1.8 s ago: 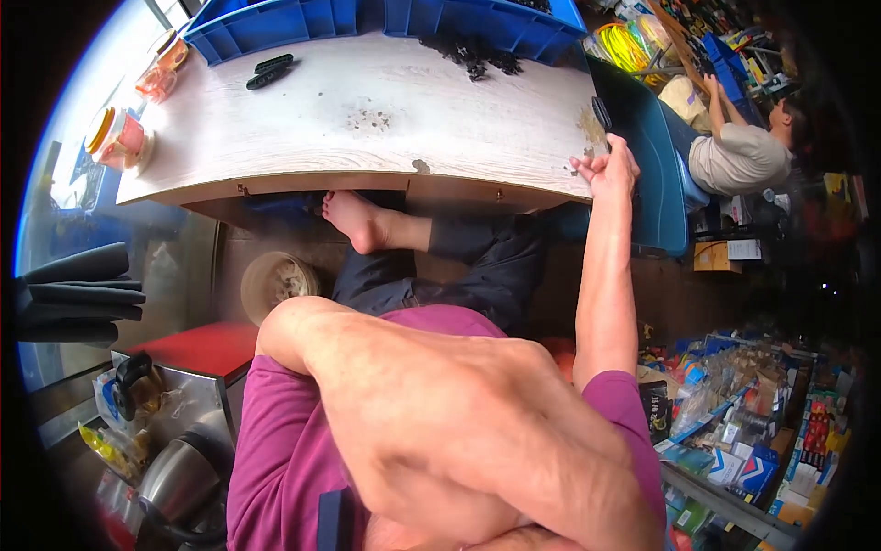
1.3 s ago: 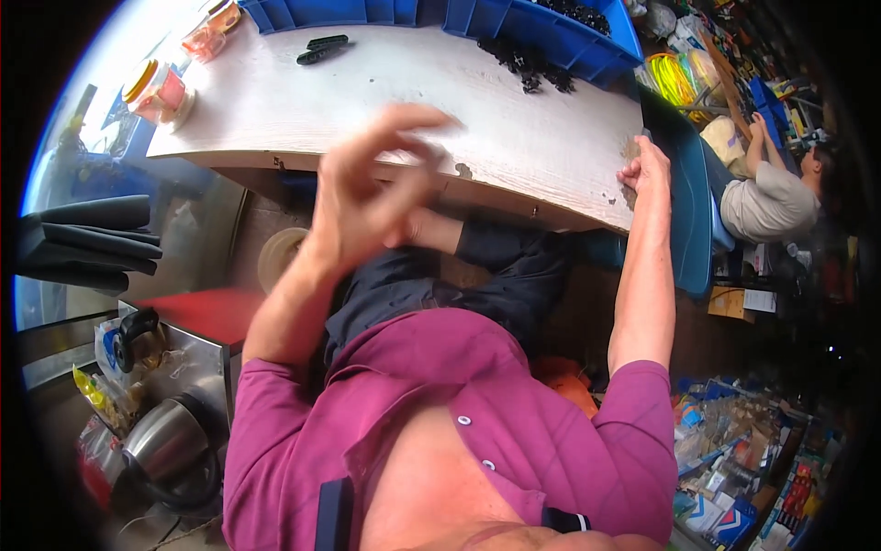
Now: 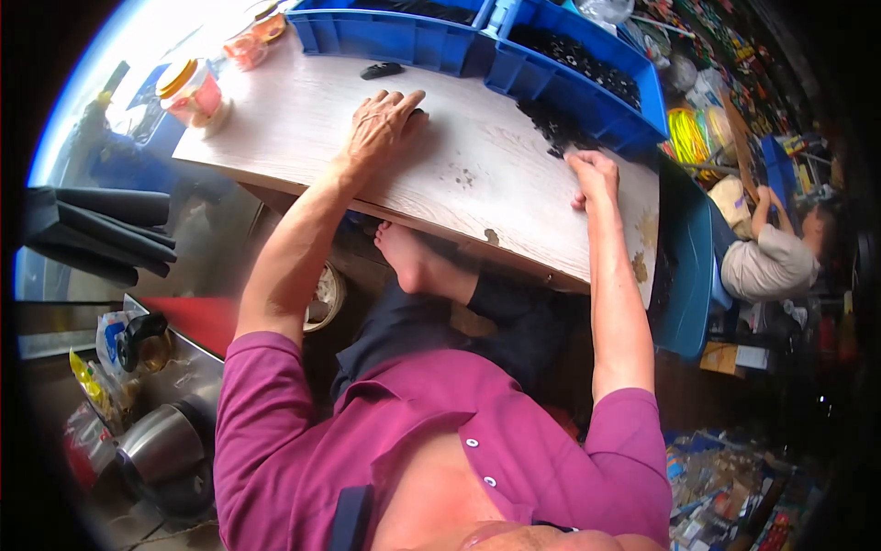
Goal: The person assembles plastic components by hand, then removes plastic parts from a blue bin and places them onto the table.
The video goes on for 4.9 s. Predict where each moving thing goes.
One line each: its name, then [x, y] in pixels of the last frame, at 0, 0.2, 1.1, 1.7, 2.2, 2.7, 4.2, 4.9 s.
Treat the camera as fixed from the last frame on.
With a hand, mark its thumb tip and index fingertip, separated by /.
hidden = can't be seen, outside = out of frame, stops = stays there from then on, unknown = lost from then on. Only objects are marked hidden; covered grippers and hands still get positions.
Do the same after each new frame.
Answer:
black oblong plastic shell: [413, 114] [409, 118] [400, 112] [395, 119] [395, 119] [395, 119] [531, 193] [532, 196]
small black plastic clip: hidden [551, 152] [555, 153] [534, 183] [515, 178] [512, 184] [537, 183] hidden
left hand: [422, 116]/[417, 108] [416, 119]/[415, 111] [396, 120]/[399, 106] [530, 190]/[539, 170] [505, 168]/[507, 175] [497, 171]/[492, 165] [533, 189]/[533, 188] [526, 185]/[527, 185]
right hand: [567, 156]/[573, 159] [562, 153]/[568, 152] [557, 159]/[560, 161] [539, 178]/[534, 190] [528, 181]/[526, 178] [523, 189]/[527, 183] [541, 188]/[542, 181] [545, 186]/[542, 205]

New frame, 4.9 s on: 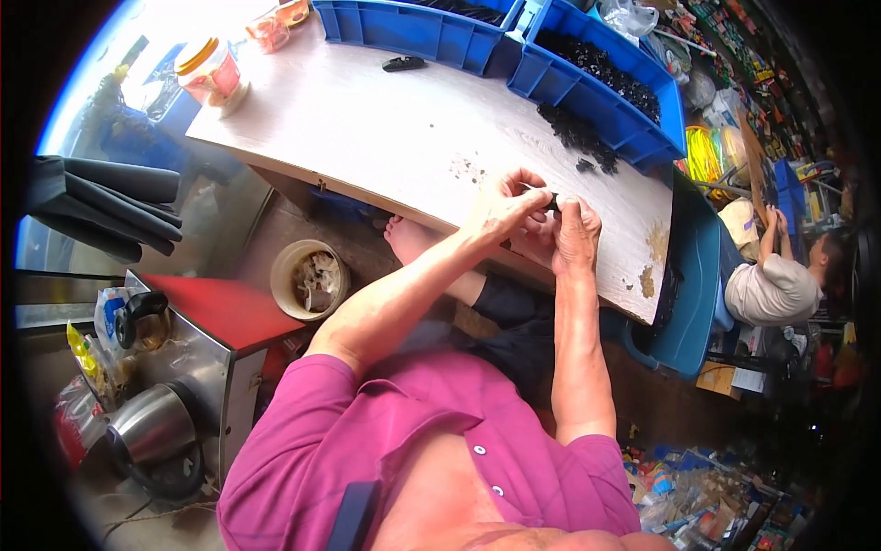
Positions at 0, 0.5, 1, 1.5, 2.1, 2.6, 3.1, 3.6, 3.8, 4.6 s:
black oblong plastic shell: [549, 202] [658, 229] [665, 231] stops
black oblong plastic shell: [403, 65] [416, 69] [465, 120] [465, 120] [465, 120] [465, 120] [496, 138] [538, 186] [549, 195] [551, 192]
small black plastic clip: hidden hidden hidden [596, 171] [555, 181] [551, 181] [584, 186] [554, 188] hidden hidden
left hand: [544, 190]/[544, 191] [404, 73]/[411, 62] [473, 167]/[474, 137] [534, 181]/[529, 176] [549, 171]/[550, 177] [543, 166]/[543, 169] [493, 153]/[493, 140] [548, 196]/[550, 187] [547, 181]/[548, 185] [537, 173]/[538, 171]
right hand: [562, 193]/[558, 212] [666, 232]/[652, 236] [595, 165]/[599, 171] [598, 173]/[598, 179] [559, 189]/[561, 182] [558, 190]/[560, 185] [574, 188]/[573, 189] [560, 191]/[563, 190] [559, 185]/[561, 185] [562, 187]/[557, 205]

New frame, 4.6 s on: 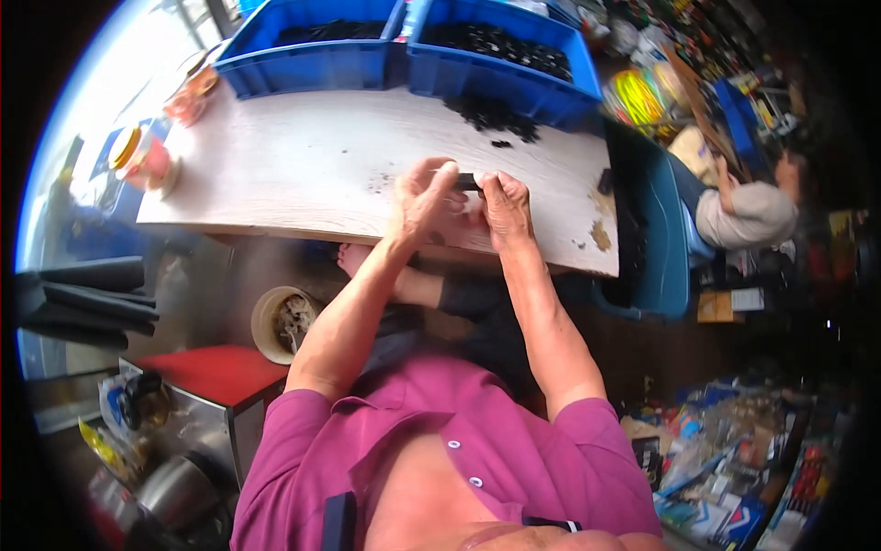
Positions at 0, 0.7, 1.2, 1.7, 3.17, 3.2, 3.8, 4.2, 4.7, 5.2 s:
left hand: [452, 168]/[455, 165] [467, 194]/[467, 190] [464, 195]/[463, 190] [464, 195]/[462, 189] [462, 200]/[461, 193] [463, 200]/[461, 193] [555, 436]/[582, 411] [325, 26]/[296, 8] [360, 38]/[334, 15] [351, 53]/[342, 29]
right hand: [481, 173]/[483, 192] [593, 196]/[581, 208] [579, 196]/[575, 204] [577, 196]/[571, 202] [571, 193]/[564, 200] [568, 193]/[562, 200] [532, 164]/[526, 176] [425, 115]/[424, 126] [421, 114]/[419, 124] [432, 109]/[426, 120]

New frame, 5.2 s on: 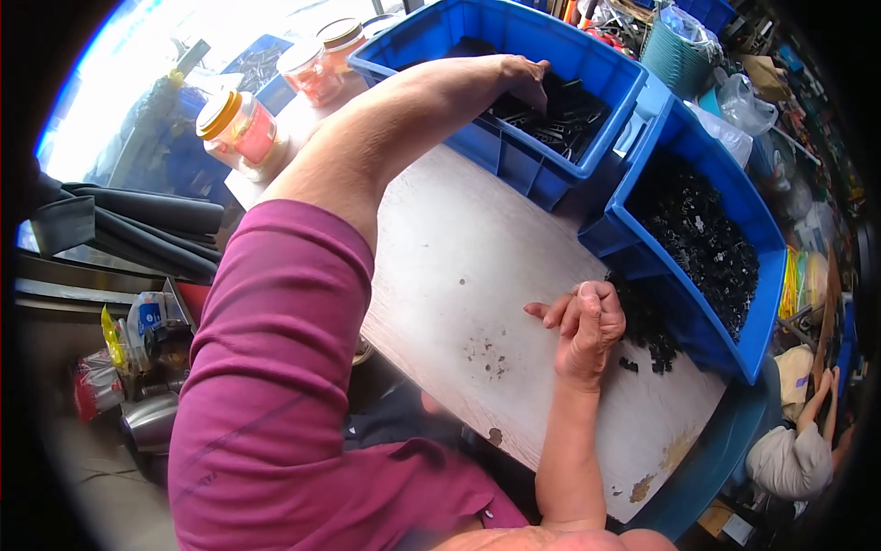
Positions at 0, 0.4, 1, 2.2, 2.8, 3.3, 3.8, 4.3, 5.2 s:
handful of black plastic shells: [548, 99] [535, 82] [564, 38] [471, 224] stops
handful of black plastic shells: hidden hidden hidden hidden [582, 121] [583, 116] [576, 86] [553, 122] [545, 123]
left hand: [540, 113]/[542, 72] [537, 90]/[548, 71] [540, 47]/[549, 24] [566, 116]/[562, 63] [571, 139]/[586, 97] [583, 136]/[594, 105] [576, 107]/[585, 86] [547, 136]/[550, 101] [531, 140]/[558, 119]

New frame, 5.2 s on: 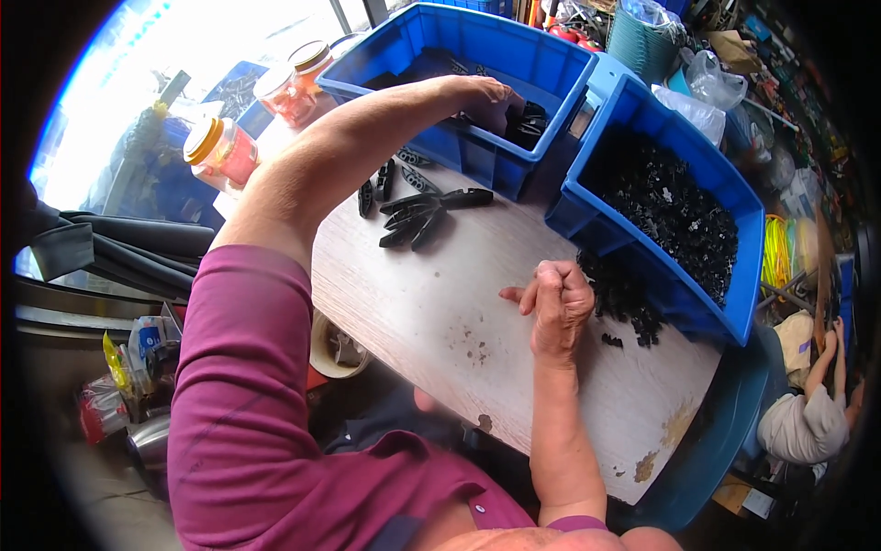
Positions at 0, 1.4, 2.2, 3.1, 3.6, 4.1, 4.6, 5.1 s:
handful of black plastic shells: [507, 118] [404, 174] [404, 176] [404, 176] hidden hidden hidden hidden
handful of black plastic shells: hidden [521, 121] [527, 128] [498, 34] [409, 184] [395, 182] stops
handful of black plastic shells: hidden hidden hidden hidden hidden [433, 88] [437, 93] [471, 104]
left hand: [495, 136]/[521, 114] [425, 174]/[413, 137] [526, 149]/[547, 109] [503, 40]/[514, 17] [415, 184]/[422, 157] [432, 75]/[418, 42] [455, 101]/[439, 83] [482, 131]/[492, 92]

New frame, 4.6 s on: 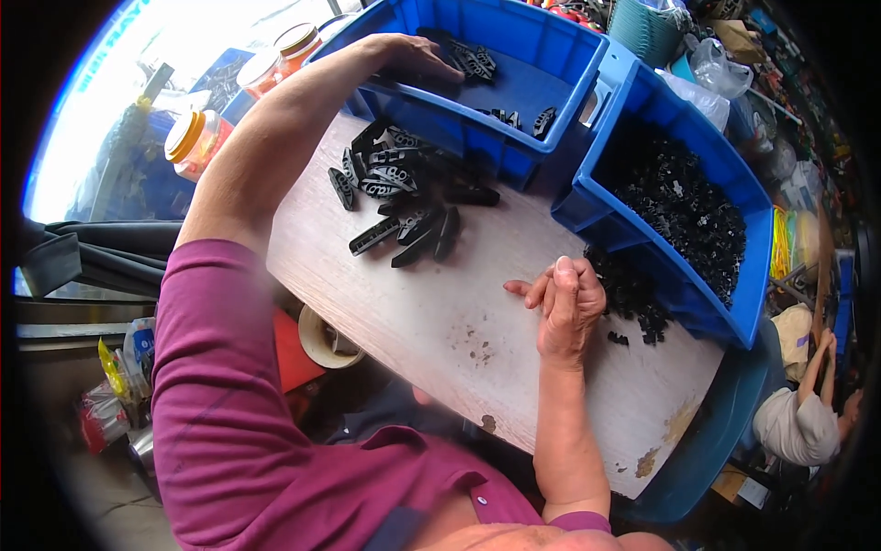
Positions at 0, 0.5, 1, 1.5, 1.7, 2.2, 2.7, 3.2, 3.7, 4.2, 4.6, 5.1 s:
handful of black plastic shells: [435, 74] [472, 86] [489, 92] [491, 61] [453, 25] [314, 96] [372, 138] [358, 145] [358, 145] [358, 145] [358, 145] hidden
handful of black plastic shells: hidden hidden hidden hidden [486, 58] [486, 58] [486, 58] [486, 58] [486, 58] [498, 77] [506, 97] [507, 108]
left hand: [454, 83]/[436, 64] [484, 115]/[494, 74] [478, 114]/[497, 80] [507, 70]/[507, 46] [455, 44]/[461, 23] [339, 97]/[311, 80] [399, 148]/[375, 108] [458, 44]/[468, 14] [454, 57]/[463, 36] [513, 100]/[514, 54] [497, 133]/[503, 86] [488, 133]/[521, 109]
right hand: [562, 261]/[549, 282] [563, 264]/[551, 284] [555, 266]/[548, 287] [551, 265]/[544, 285] [544, 264]/[538, 287] [550, 263]/[543, 285] [559, 262]/[551, 279] [564, 266]/[554, 284] [561, 268]/[556, 289] [557, 273]/[552, 286] [557, 270]/[551, 285] [568, 270]/[561, 288]

